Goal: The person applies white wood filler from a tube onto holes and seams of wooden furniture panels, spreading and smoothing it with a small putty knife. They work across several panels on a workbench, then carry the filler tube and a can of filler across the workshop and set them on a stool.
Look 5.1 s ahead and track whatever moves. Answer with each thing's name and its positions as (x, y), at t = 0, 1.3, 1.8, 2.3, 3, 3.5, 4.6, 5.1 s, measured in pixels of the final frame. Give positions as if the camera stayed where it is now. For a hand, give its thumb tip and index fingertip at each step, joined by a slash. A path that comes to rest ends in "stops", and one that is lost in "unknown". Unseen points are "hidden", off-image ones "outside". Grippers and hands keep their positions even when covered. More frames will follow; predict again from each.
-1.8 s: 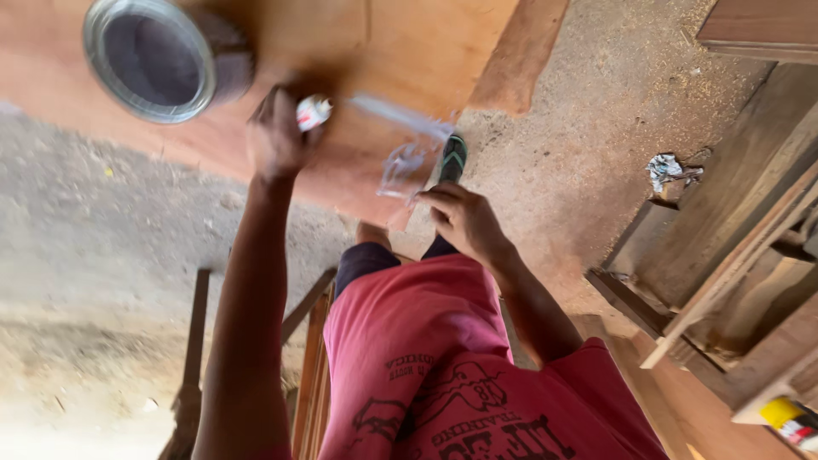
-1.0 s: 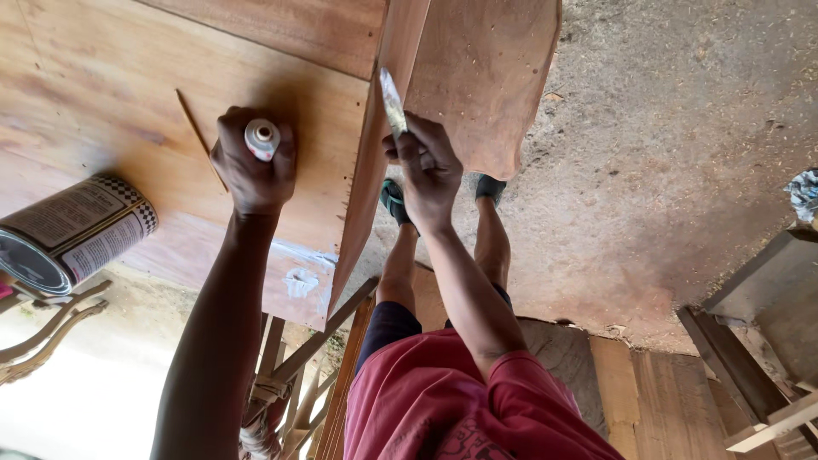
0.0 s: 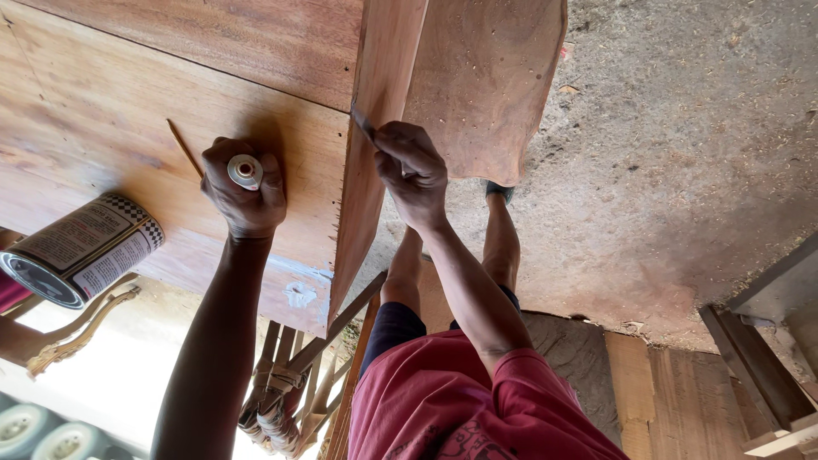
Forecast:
small white and red filler tube: (244, 172) hidden hidden hidden (229, 130) (227, 129) (235, 160) (236, 176)
small putty knife: (368, 132) (363, 291) (343, 304) (422, 212) (357, 102) (356, 97) outside outside
right hand: (384, 155)/(382, 141) (377, 302)/(364, 287) (357, 314)/(340, 300) (425, 234)/(428, 222) (367, 140)/(368, 115) (374, 137)/(367, 120) outside outside

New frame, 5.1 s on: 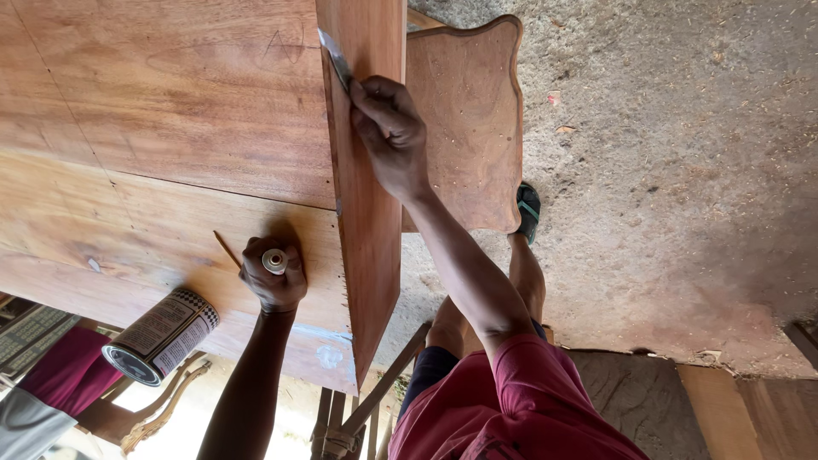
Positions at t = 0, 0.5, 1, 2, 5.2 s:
small putty knife: (343, 68) (354, 73) (343, 73) outside hidden
right hand: (362, 113)/(354, 89) (371, 112)/(362, 88) (373, 114)/(361, 86) (373, 21)/outside (399, 354)/(387, 343)

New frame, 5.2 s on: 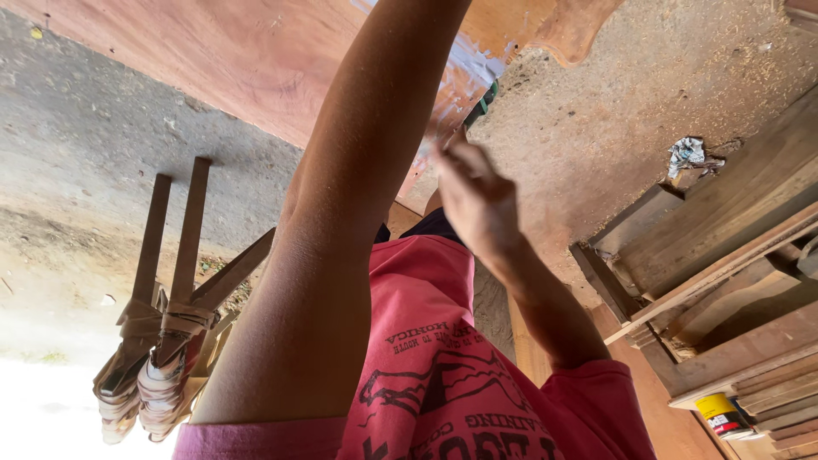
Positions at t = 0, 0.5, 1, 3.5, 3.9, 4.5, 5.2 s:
small putty knife: hidden (436, 127) (479, 125) (480, 163) (551, 95) outside outside
right hand: (445, 156)/(443, 134) (451, 150)/(450, 129) (487, 146)/(489, 130) (499, 178)/(500, 159) (561, 122)/(570, 102) outside outside

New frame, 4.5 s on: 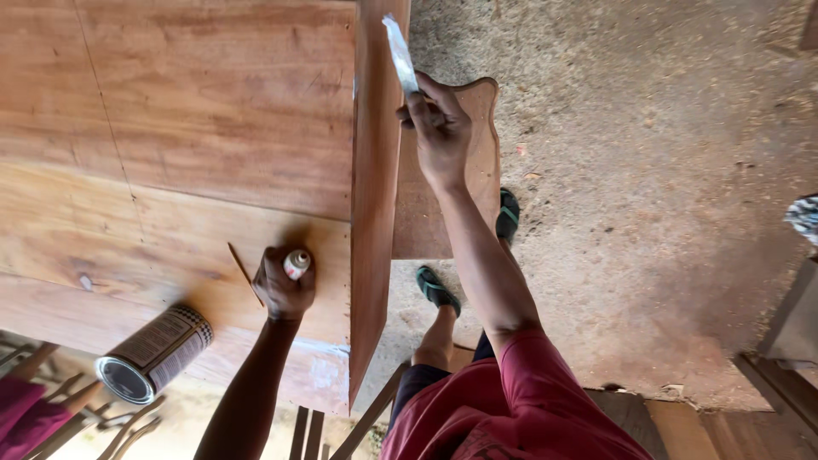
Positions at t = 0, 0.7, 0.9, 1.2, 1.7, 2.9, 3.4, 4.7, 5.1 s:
small white and red filler tube: (295, 264) (290, 287) (290, 287) (290, 288) (293, 287) (301, 279) stops
small putty knife: (405, 69) (384, 60) (377, 57) (375, 57) (377, 60) (383, 51) (379, 49) outside (398, 33)
left hand: (307, 255)/(293, 247) (301, 269)/(285, 263) (300, 269)/(287, 266) (303, 270)/(286, 265) (301, 270)/(285, 265) (310, 262)/(294, 255) stops
right hand: (414, 98)/(415, 76) (399, 95)/(393, 73) (397, 92)/(391, 64) (398, 94)/(392, 67) (403, 98)/(395, 72) (408, 91)/(399, 65) (402, 94)/(395, 76) outside (419, 52)/(411, 32)

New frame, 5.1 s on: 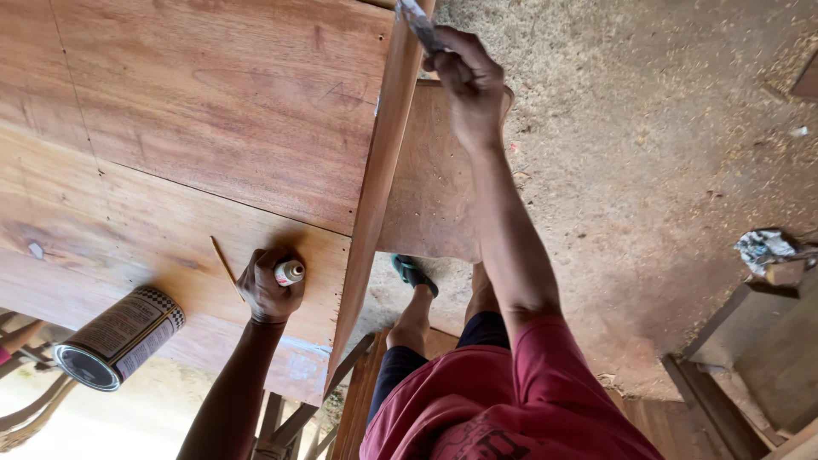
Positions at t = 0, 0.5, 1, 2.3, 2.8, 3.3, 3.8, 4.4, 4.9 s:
small white and red filler tube: (288, 273) (287, 274) (287, 275) (279, 278) (275, 265) (272, 252) stops
small putty knife: (421, 28) (420, 34) (415, 42) (397, 175) (368, 237) (351, 225) (356, 215) (360, 215) (353, 219)
left hand: (297, 256)/(282, 248) (297, 256)/(281, 249) (297, 257)/(281, 250) (288, 262)/(275, 255) (288, 252)/(271, 243) (284, 242)/(268, 233) stops
right hand: (440, 52)/(437, 31) (433, 59)/(431, 35) (429, 60)/(423, 42) (395, 192)/(401, 176) (379, 250)/(375, 238) (356, 249)/(355, 236) (368, 236)/(366, 228) (367, 227)/(363, 227) (365, 228)/(358, 229)

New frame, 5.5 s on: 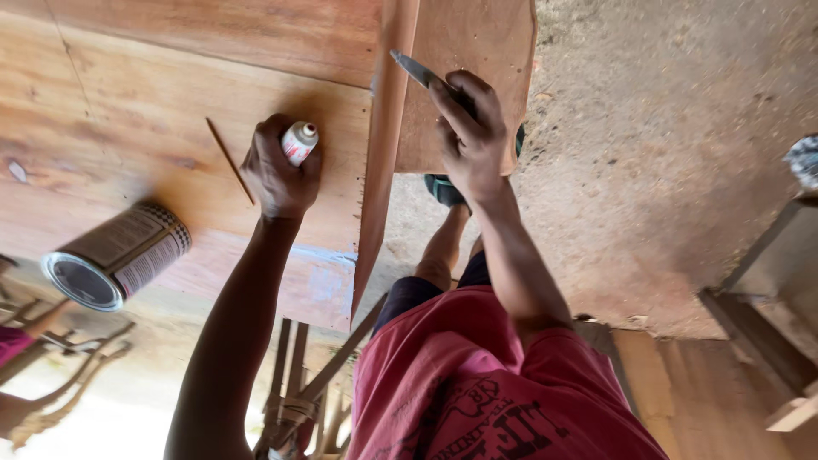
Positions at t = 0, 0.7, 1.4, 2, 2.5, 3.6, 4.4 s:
small white and red filler tube: (298, 143) (313, 138) (309, 138) (327, 117) (330, 120) (330, 122) (339, 118)
small putty knife: (424, 77) (435, 101) (402, 134) (458, 60) (451, 28) outside (457, 34)
left hand: (310, 135)/(287, 119) (323, 133)/(297, 113) (318, 131)/(295, 113) (339, 115)/(302, 94) (339, 120)/(300, 98) (337, 119)/(301, 102) (345, 122)/(303, 100)
right hand: (439, 107)/(427, 88) (448, 108)/(435, 99) (414, 134)/(405, 121) (469, 77)/(457, 66) (474, 55)/(450, 38) outside (503, 42)/(486, 21)

